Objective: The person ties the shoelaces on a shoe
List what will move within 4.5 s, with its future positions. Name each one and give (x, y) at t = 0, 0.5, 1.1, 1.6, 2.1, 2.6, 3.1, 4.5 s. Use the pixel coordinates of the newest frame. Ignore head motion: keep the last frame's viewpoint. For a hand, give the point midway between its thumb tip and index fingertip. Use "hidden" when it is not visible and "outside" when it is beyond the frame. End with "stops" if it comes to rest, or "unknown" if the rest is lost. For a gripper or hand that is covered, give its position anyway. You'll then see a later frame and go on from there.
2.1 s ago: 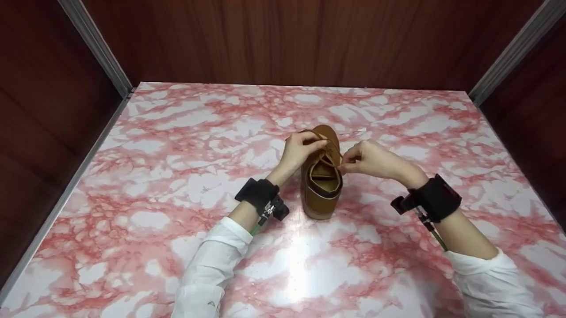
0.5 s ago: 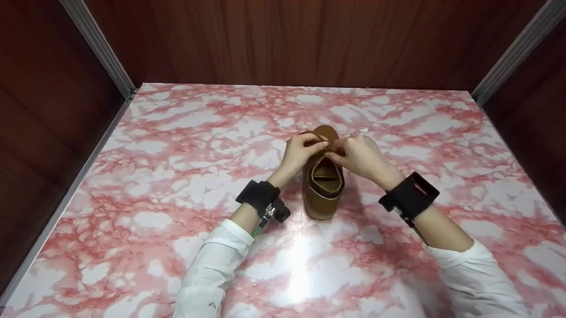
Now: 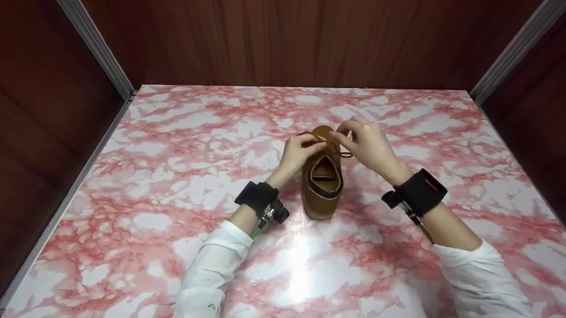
left hand: (329, 140) (325, 144) (324, 151) (325, 154) (325, 154) (325, 152) (325, 151) (319, 147)
right hand: (340, 133) (345, 122) (330, 143) (329, 149) (331, 149) (331, 135) (334, 135) (394, 125)

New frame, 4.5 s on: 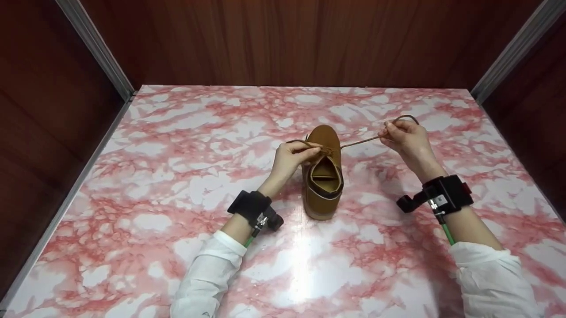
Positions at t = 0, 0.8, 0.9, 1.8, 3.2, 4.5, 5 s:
right hand: (394, 124) (411, 130) (411, 131) (425, 134) (434, 138) stops

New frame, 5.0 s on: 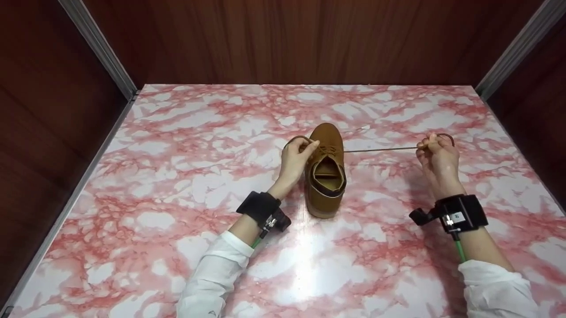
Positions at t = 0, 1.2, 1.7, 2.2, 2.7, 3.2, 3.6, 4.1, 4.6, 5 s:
brown shoelace: (336, 151) (337, 149) (338, 149) (330, 144) (310, 136) (299, 142) (309, 139) (307, 138) (311, 137) (312, 137)
left hand: (318, 142) (326, 145) (326, 144) (327, 143) (328, 141) (324, 144) (329, 142) (328, 142) (330, 141) (332, 139)
right hand: (435, 134) (387, 101) (361, 103) (326, 108) (302, 118) (290, 130) (307, 111) (323, 111) (324, 130) (323, 131)

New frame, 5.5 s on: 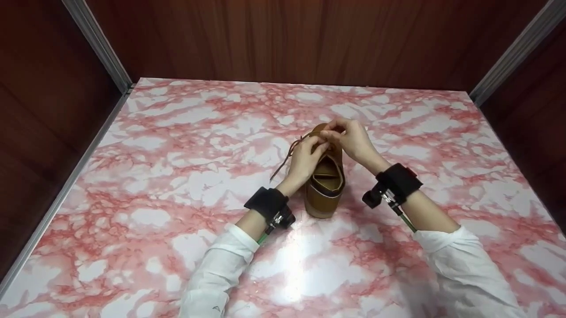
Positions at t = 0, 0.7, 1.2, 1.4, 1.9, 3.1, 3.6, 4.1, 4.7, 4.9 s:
brown shoelace: (315, 138) (322, 146) (323, 147) (323, 146) (324, 146) (324, 143) (325, 144) (328, 147) (327, 153) (327, 153)
left hand: (332, 141) (312, 136) (317, 126) (318, 130) (316, 135) (315, 117) (321, 121) (327, 138) (357, 177) (361, 184)
right hand: (328, 130) (334, 129) (333, 130) (334, 131) (334, 132) (335, 133) (335, 135) stops

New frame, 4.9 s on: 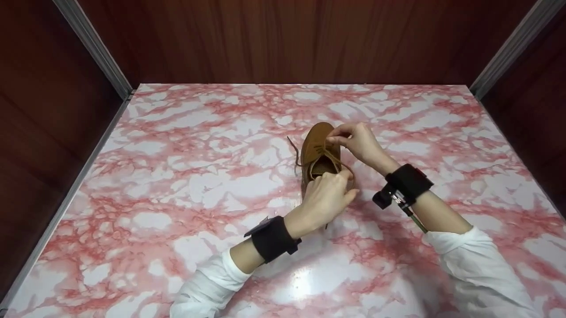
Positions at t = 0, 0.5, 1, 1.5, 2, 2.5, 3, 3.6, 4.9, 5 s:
left hand: (358, 182) (362, 202) (360, 207) (365, 226) (347, 163) (322, 143) stops
right hand: (333, 136) (333, 137) (332, 138) (332, 138) (332, 138) (332, 137) (331, 136) (328, 134) (339, 112) (342, 111)

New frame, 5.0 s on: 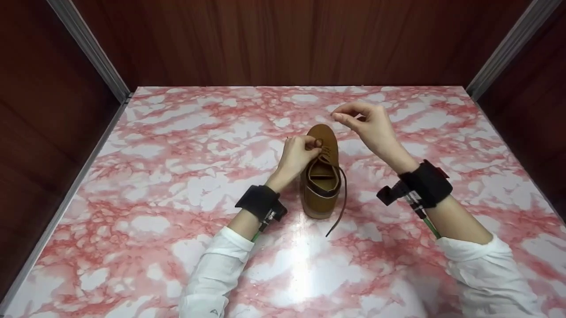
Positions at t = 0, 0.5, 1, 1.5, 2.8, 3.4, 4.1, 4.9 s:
right hand: (340, 113) (352, 125) (352, 140) (344, 157) (343, 156) (346, 146) (337, 146) (329, 145)

